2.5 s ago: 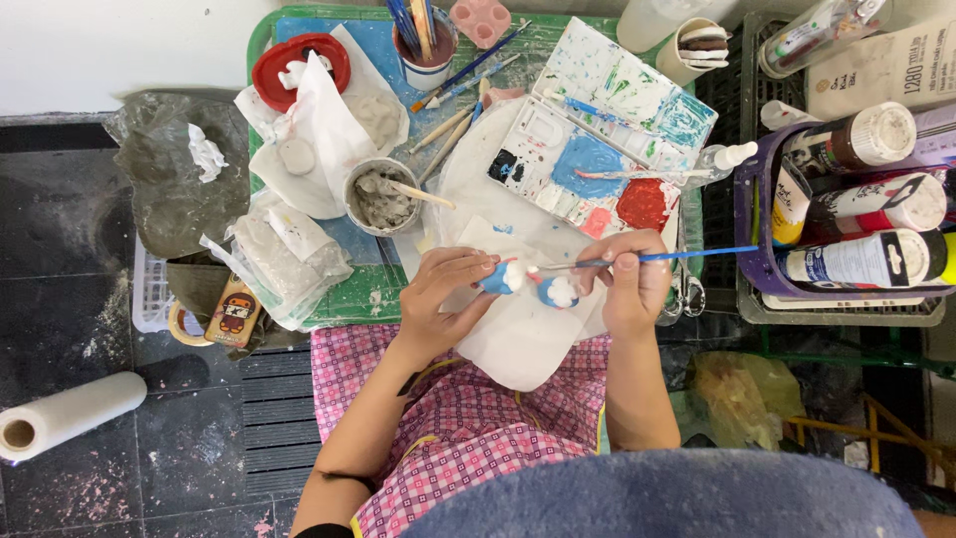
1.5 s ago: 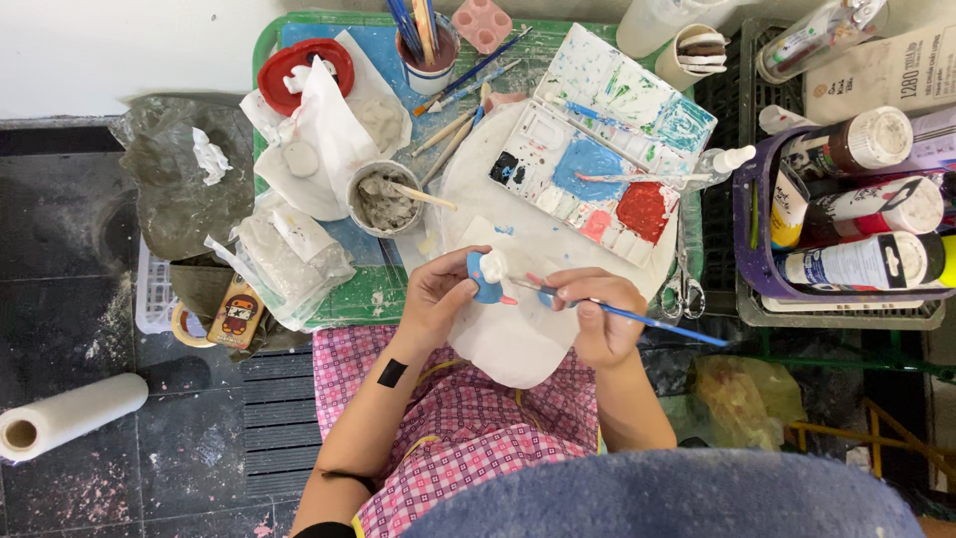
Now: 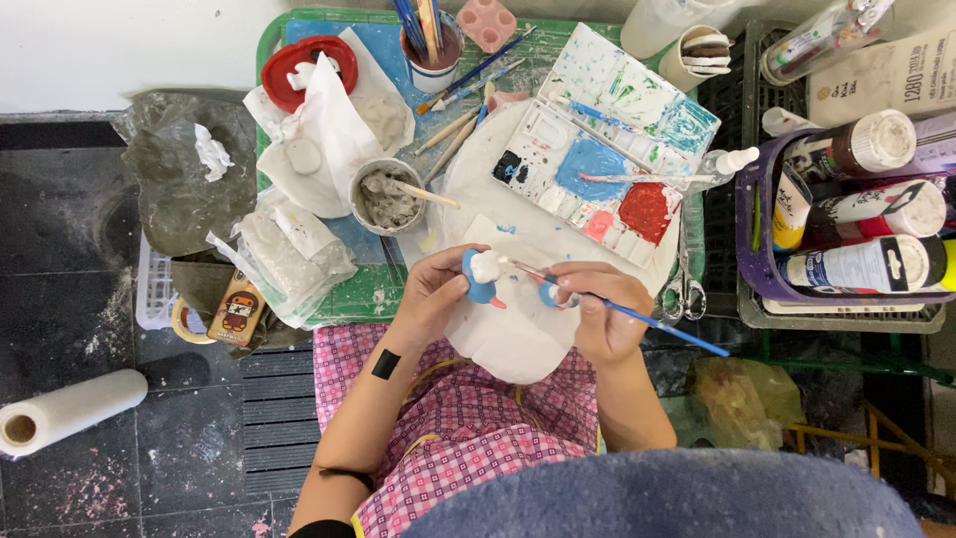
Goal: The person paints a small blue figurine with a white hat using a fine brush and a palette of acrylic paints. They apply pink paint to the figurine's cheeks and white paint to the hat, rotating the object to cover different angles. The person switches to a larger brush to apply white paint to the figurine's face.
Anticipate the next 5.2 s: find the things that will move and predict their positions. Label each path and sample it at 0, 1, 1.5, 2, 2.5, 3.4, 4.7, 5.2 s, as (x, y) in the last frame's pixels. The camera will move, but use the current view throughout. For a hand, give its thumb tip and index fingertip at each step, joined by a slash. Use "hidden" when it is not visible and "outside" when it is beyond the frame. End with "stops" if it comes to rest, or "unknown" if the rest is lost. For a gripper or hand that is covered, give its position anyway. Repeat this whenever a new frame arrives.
blue-handled paintbrush: (615, 306) (595, 322) (623, 310) (615, 287) (607, 302) (632, 291) (630, 288) (635, 302)
left hand: (466, 282)/(483, 251) (473, 277)/(479, 252) (471, 268)/(477, 256) (472, 269)/(477, 253) (476, 272)/(475, 257) (487, 287)/(485, 258) stops
right hand: (589, 295)/(569, 281) (564, 299)/(550, 293) (590, 292)/(573, 284) (586, 274)/(567, 269) (566, 279)/(559, 274) (596, 279)/(580, 274) (590, 278)/(574, 274) (593, 285)/(582, 278)

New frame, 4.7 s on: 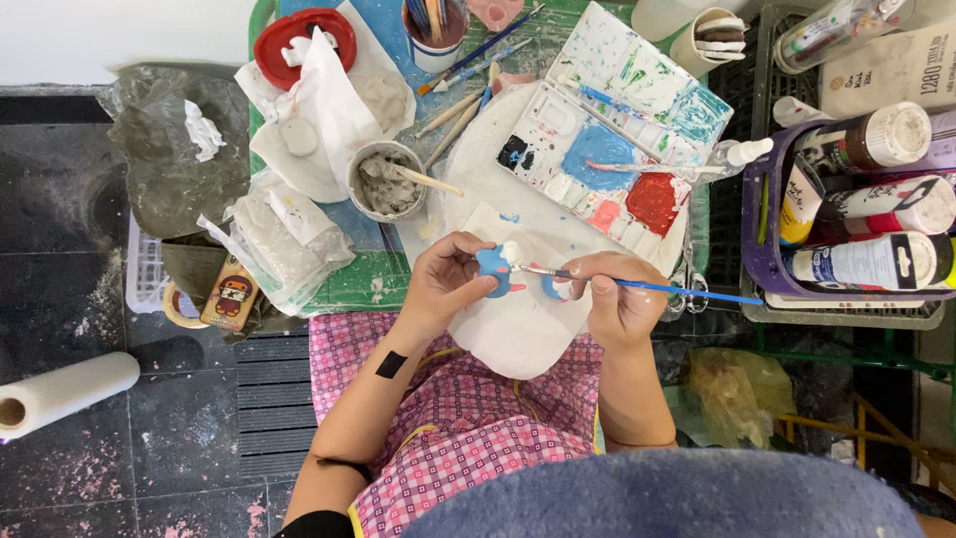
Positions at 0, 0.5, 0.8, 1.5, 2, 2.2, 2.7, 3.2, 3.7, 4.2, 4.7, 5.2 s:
blue-handled paintbrush: (639, 284) (645, 299) (655, 270) (628, 319) (611, 321) (610, 320) (619, 321) (620, 314) (628, 302) (618, 323) (596, 338) (615, 329)
right hand: (599, 273)/(582, 268) (602, 281)/(590, 273) (610, 264)/(608, 262) (574, 297)/(592, 287) (555, 290)/(578, 284) (554, 285)/(577, 282) (561, 287)/(582, 281) (567, 280)/(584, 278) (588, 286)/(584, 279) (574, 291)/(581, 285) (555, 300)/(564, 294) (578, 302)/(582, 293)

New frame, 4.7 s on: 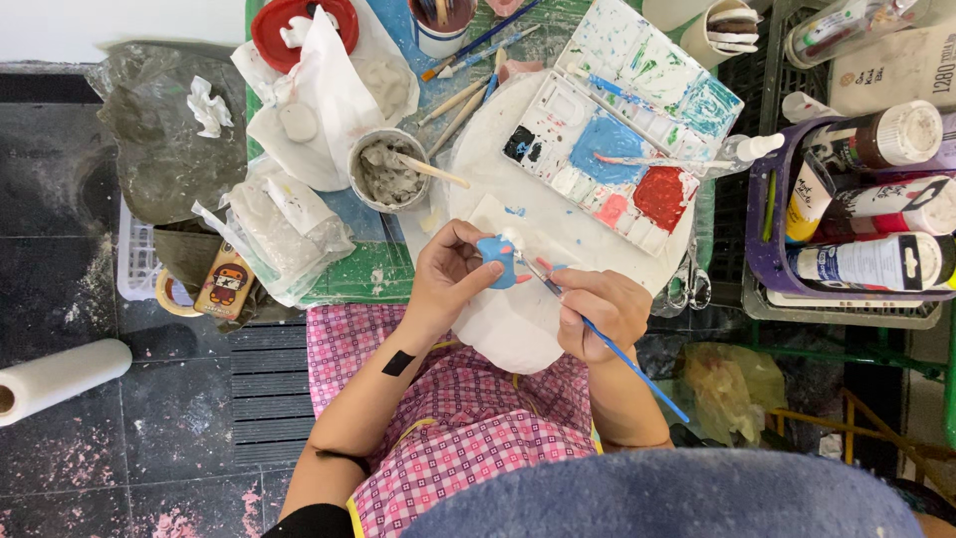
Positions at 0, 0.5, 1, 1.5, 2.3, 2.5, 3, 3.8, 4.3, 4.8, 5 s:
small blue figurine with white hat: (500, 259) (501, 259) (505, 263) (505, 263) (510, 266) (512, 266) (511, 278) (511, 274) (524, 268) stops
blue-handled paintbrush: (602, 338) (622, 329) (651, 287) (648, 287) (661, 275) (668, 271) (662, 322) (655, 320) (678, 279) (683, 299) (649, 338)
left hand: (499, 267)/(485, 246) (499, 267)/(487, 246) (501, 276)/(492, 253) (503, 275)/(493, 253) (509, 288)/(502, 255) (510, 287)/(503, 255) (514, 287)/(505, 266) (514, 286)/(502, 267) (513, 279)/(515, 265) stops
right hand: (562, 299)/(570, 293) (585, 301)/(588, 291) (614, 271)/(603, 266) (610, 274)/(600, 269) (619, 261)/(617, 258) (628, 254)/(627, 252) (610, 298)/(611, 288) (608, 295)/(612, 288) (640, 259)/(633, 260) (654, 281)/(640, 273) (608, 312)/(610, 294)

